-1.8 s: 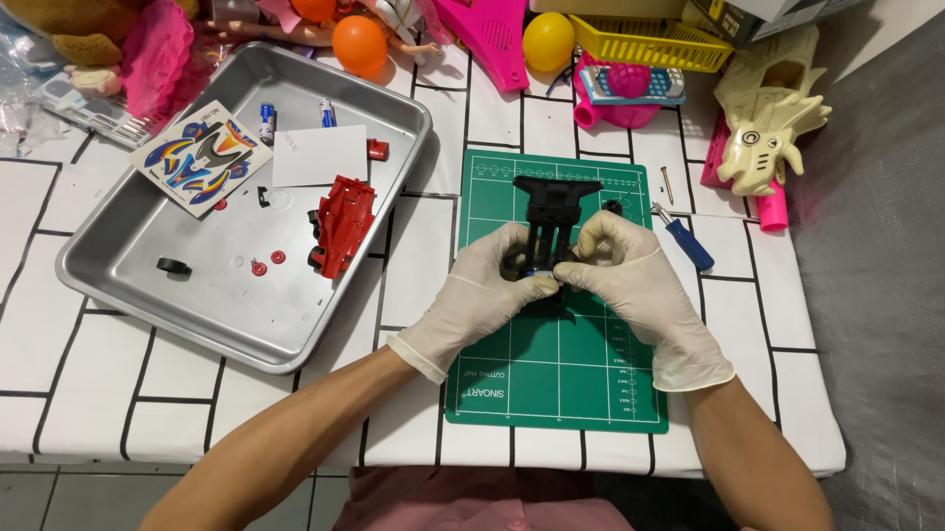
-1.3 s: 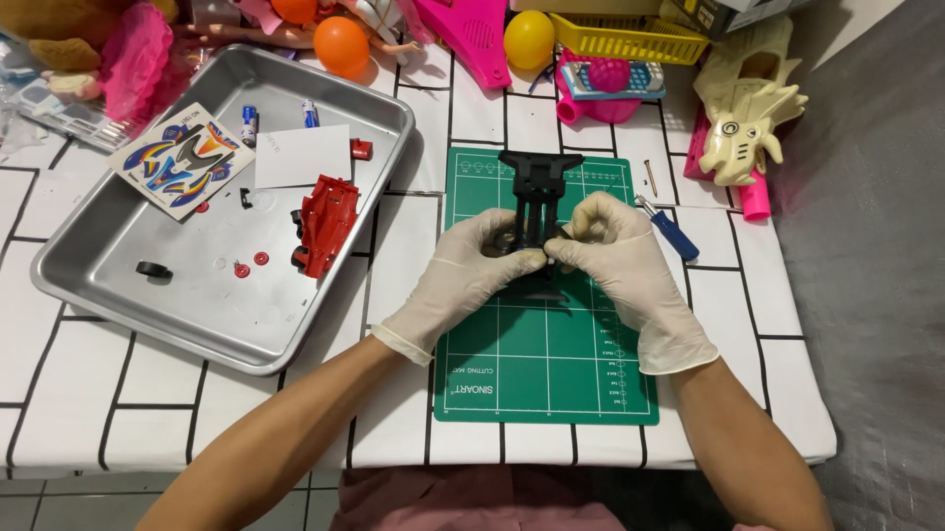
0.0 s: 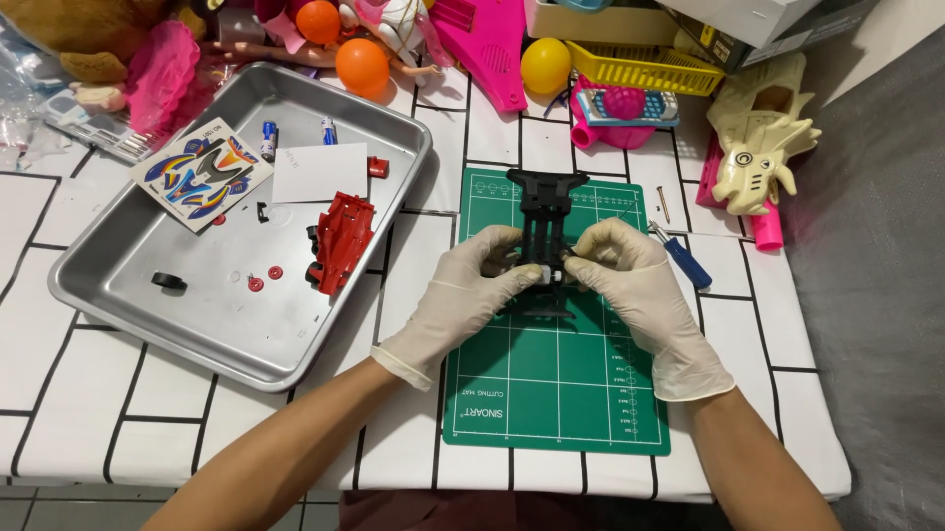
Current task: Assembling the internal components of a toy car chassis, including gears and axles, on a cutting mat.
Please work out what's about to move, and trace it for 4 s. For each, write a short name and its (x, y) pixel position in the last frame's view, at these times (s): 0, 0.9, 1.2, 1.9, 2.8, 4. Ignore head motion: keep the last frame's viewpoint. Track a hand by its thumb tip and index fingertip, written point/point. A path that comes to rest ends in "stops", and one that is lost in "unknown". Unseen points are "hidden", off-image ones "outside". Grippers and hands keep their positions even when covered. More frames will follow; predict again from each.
red toy car body shell: (341, 240) (341, 240) (344, 237) (316, 211) stops
metal axle with black wheel: hidden hidden hidden hidden (621, 249) (587, 275)
left hand: (551, 271)/(535, 241) (492, 247)/(474, 239) (330, 258)/(308, 219) (321, 291)/(333, 265) (425, 241)/(437, 230) (545, 275)/(554, 274)
right hand: (558, 261)/(574, 253) (565, 269)/(555, 263) (568, 266)/(561, 253) (583, 251)/(577, 239) (625, 247)/(628, 222) (605, 279)/(594, 272)

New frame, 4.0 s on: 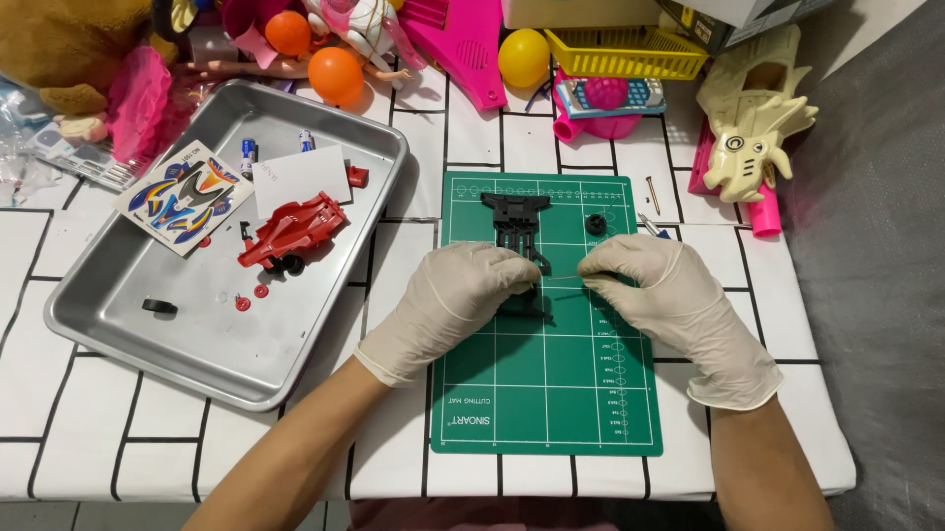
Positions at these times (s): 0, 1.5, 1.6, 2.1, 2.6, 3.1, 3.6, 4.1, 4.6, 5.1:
black toy car chassis: (515, 243) (515, 243) (515, 243) (518, 255) (517, 244) (504, 236) (504, 237) (507, 235) (502, 229) (506, 236)
metal axle with black wheel: (570, 277) (554, 290) (554, 289) (551, 290) (536, 291) (539, 285) (536, 285) (535, 285) (530, 280) (526, 284)
left hand: (526, 281)/(534, 279) (514, 278)/(538, 288) (516, 280)/(535, 286) (518, 297)/(488, 223) (521, 284)/(488, 245) (518, 297)/(509, 241) (520, 295)/(515, 237) (522, 290)/(514, 234) (523, 282)/(503, 219) (519, 286)/(499, 221)
right hand: (588, 281)/(576, 274) (574, 294)/(566, 290) (574, 294)/(566, 288) (569, 294)/(563, 288) (552, 295)/(548, 294) (555, 286)/(547, 283) (556, 283)/(552, 282) (557, 281)/(556, 285) (553, 277)/(534, 278) (536, 283)/(529, 285)

